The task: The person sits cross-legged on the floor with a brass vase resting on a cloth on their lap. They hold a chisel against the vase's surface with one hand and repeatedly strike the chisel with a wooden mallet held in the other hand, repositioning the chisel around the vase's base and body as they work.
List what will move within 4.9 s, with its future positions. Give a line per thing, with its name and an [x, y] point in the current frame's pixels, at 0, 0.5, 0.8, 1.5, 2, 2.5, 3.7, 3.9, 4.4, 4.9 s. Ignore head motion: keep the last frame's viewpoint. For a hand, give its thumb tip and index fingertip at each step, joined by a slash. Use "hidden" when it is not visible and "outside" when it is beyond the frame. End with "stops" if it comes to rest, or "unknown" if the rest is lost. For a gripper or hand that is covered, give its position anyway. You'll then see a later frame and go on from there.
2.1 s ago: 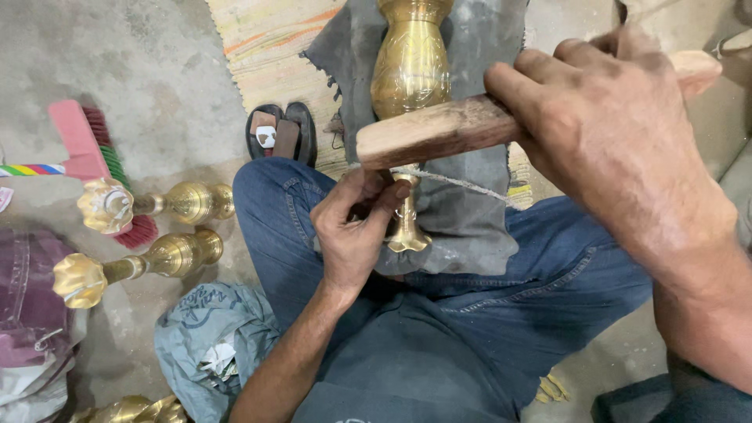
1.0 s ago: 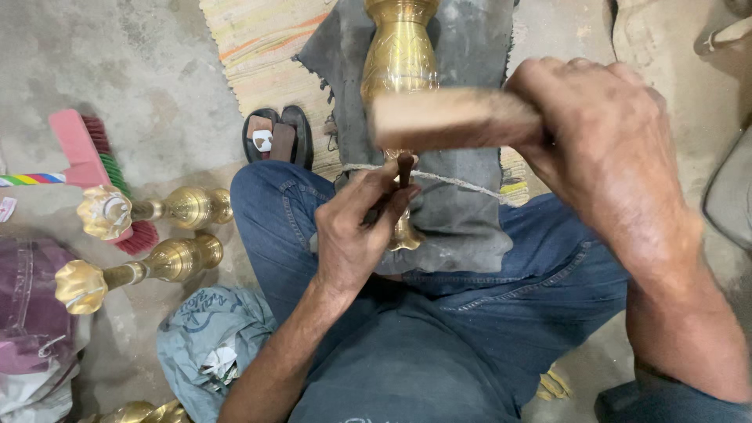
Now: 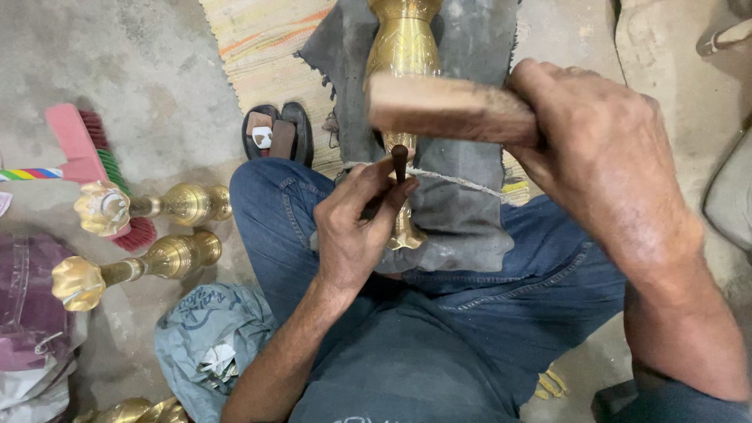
wooden mallet block: [493, 115] [502, 119] [500, 115] [493, 129] [507, 92] [489, 94] [489, 126] [495, 127] [488, 93] [505, 127]
right hand: [515, 137]/[526, 101] [519, 124]/[537, 99] [515, 132]/[530, 100] [506, 149]/[503, 105] [499, 118]/[525, 91] [497, 138]/[511, 102] [494, 138]/[513, 108] [504, 141]/[515, 106] [503, 137]/[517, 101] [509, 138]/[525, 110]

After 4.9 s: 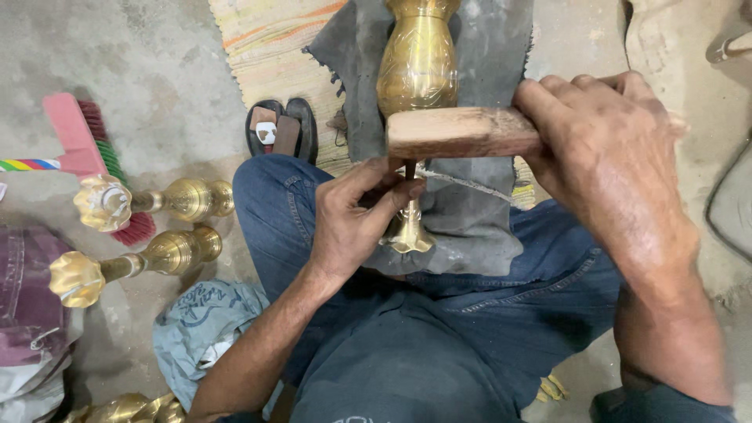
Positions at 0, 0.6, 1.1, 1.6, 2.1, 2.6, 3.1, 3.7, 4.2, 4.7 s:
wooden mallet block: [517, 130] [500, 123] [496, 119] [413, 14] [464, 19] [496, 128] [508, 141] [514, 132] [521, 136] [506, 151]
dark metal chisel: [410, 173] [413, 170] [413, 167] [340, 164] [427, 162] [445, 162] [438, 169] [439, 168] [437, 173] [432, 178]
left hand: [413, 190]/[406, 159] [414, 193]/[411, 159] [417, 195]/[410, 162] [360, 181]/[349, 156] [427, 191]/[421, 155] [442, 196]/[437, 163] [438, 192]/[438, 153] [432, 198]/[435, 158] [429, 199]/[436, 159] [424, 203]/[434, 161]
right hand: [520, 141]/[539, 114] [513, 137]/[521, 99] [514, 133]/[528, 105] [405, 87]/outside [446, 87]/outside [496, 147]/[506, 102] [508, 143]/[528, 128] [501, 143]/[523, 130] [504, 145]/[531, 132] [507, 149]/[532, 133]

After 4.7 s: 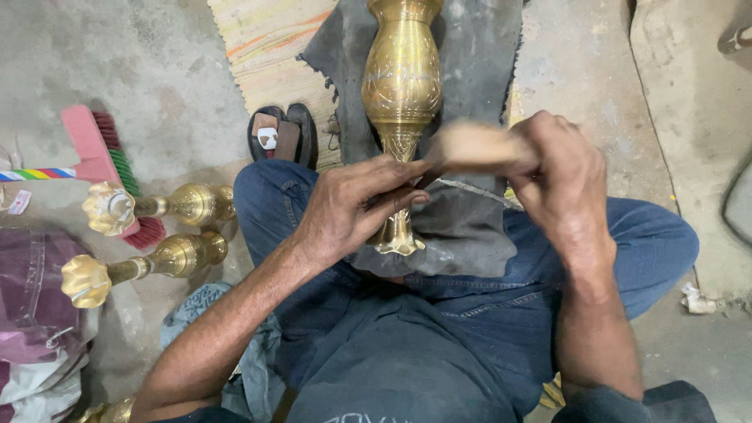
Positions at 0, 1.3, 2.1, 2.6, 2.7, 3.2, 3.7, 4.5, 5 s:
wooden mallet block: [503, 150] [555, 124] [525, 138] [515, 160] [546, 132] [518, 161] [439, 264] [422, 257] [456, 289]
dark metal chisel: [427, 180] [439, 172] [408, 172] [415, 188] [427, 181] [426, 180] [327, 180] [396, 149] [433, 172]
left hand: [419, 204]/[427, 162] [431, 200]/[432, 165] [412, 195]/[415, 158] [416, 205]/[420, 171] [418, 204]/[423, 173] [424, 199]/[426, 164] [341, 193]/[335, 168] [405, 173]/[403, 138] [433, 196]/[430, 153]
right hand: [504, 148]/[529, 131] [515, 150]/[534, 134] [517, 144]/[537, 135] [520, 164]/[531, 138] [521, 156]/[538, 131] [532, 178]/[543, 155] [435, 256]/[424, 232] [398, 262]/[392, 244] [449, 268]/[449, 238]

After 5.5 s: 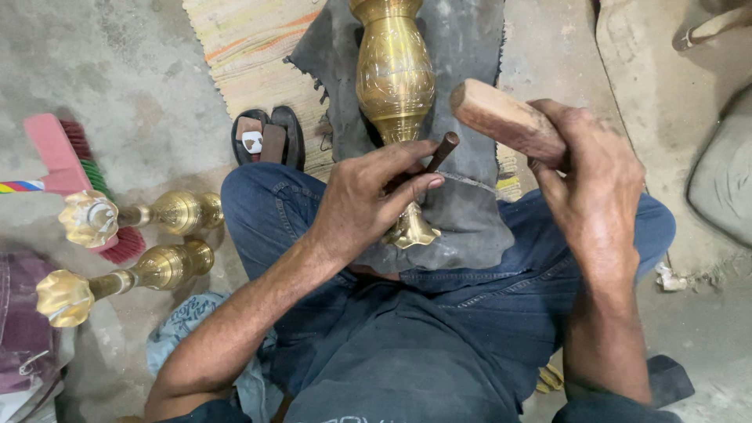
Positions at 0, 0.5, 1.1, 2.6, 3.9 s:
wooden mallet block: [525, 129] [527, 141] [519, 142] [539, 155] [456, 251]
dark metal chisel: [438, 157] [435, 153] [435, 155] [448, 168] [371, 146]
left hand: [437, 188]/[436, 148] [437, 183]/[434, 142] [433, 187]/[431, 150] [440, 197]/[446, 161] [385, 165]/[379, 133]
right hand: [531, 161]/[542, 114] [534, 163]/[558, 137] [525, 163]/[544, 132] [537, 169]/[555, 144] [453, 258]/[446, 218]

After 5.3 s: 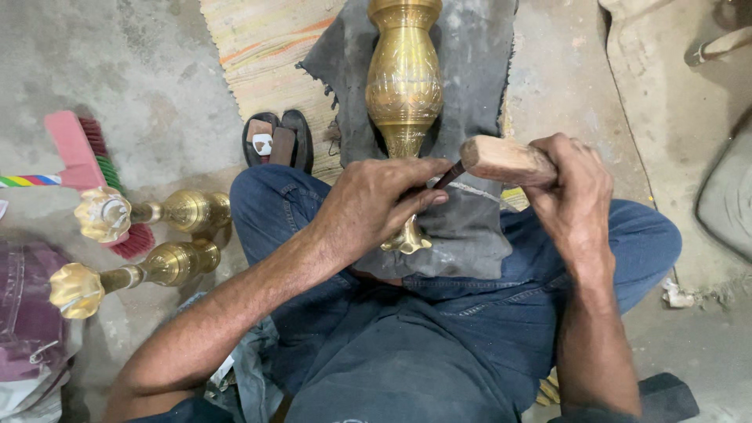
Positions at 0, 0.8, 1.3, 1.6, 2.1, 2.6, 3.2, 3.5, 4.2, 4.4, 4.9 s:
wooden mallet block: [523, 163] [538, 151] [520, 170] [571, 150] [581, 141] [526, 179] [529, 172] [534, 177] [563, 172] [544, 179] [534, 163]
dark metal chisel: [447, 177] [450, 176] [447, 179] [448, 181] [444, 181] [443, 185] [442, 187] [437, 190] [439, 193] [437, 193] [432, 192]
left hand: [446, 201]/[448, 167] [442, 208]/[447, 173] [439, 204]/[445, 171] [435, 208]/[443, 175] [431, 210]/[441, 176] [430, 210]/[443, 176] [426, 215]/[441, 178] [421, 215]/[436, 180] [425, 216]/[443, 184] [422, 217]/[438, 186] [414, 215]/[429, 184]
right hand: [521, 164]/[542, 149] [516, 175]/[533, 160] [524, 176]/[541, 158] [523, 172]/[543, 171] [528, 182]/[552, 167] [523, 186]/[544, 172] [526, 189]/[550, 171] [537, 187]/[556, 167] [534, 182]/[561, 161] [540, 187]/[564, 160] [539, 190]/[551, 162]

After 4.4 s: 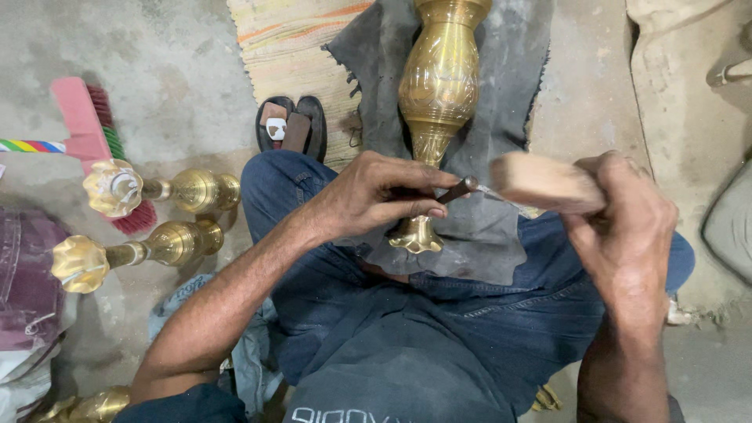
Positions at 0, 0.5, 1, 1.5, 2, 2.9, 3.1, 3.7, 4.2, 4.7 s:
wooden mallet block: [562, 187] [556, 170] [551, 183] [551, 175] [524, 209] [496, 151] [519, 104] [561, 116] [500, 116] [502, 132]
dark metal chisel: [454, 193] [447, 191] [442, 192] [439, 190] [405, 165] [404, 172] [400, 164] [395, 175] [393, 169] [400, 182]
left hand: [436, 216]/[454, 186] [427, 213]/[446, 182] [427, 213]/[442, 181] [424, 212]/[440, 182] [410, 187]/[415, 154] [412, 187]/[401, 152] [415, 186]/[397, 158] [409, 186]/[392, 172] [408, 188]/[387, 181] [411, 198]/[397, 179]
right hand: [557, 195]/[585, 170] [557, 198]/[574, 171] [566, 197]/[581, 169] [546, 189]/[573, 159] [513, 209]/[520, 187] [493, 158]/[505, 115] [530, 130]/[527, 70] [526, 116]/[544, 92] [523, 132]/[543, 104] [532, 151]/[550, 118]

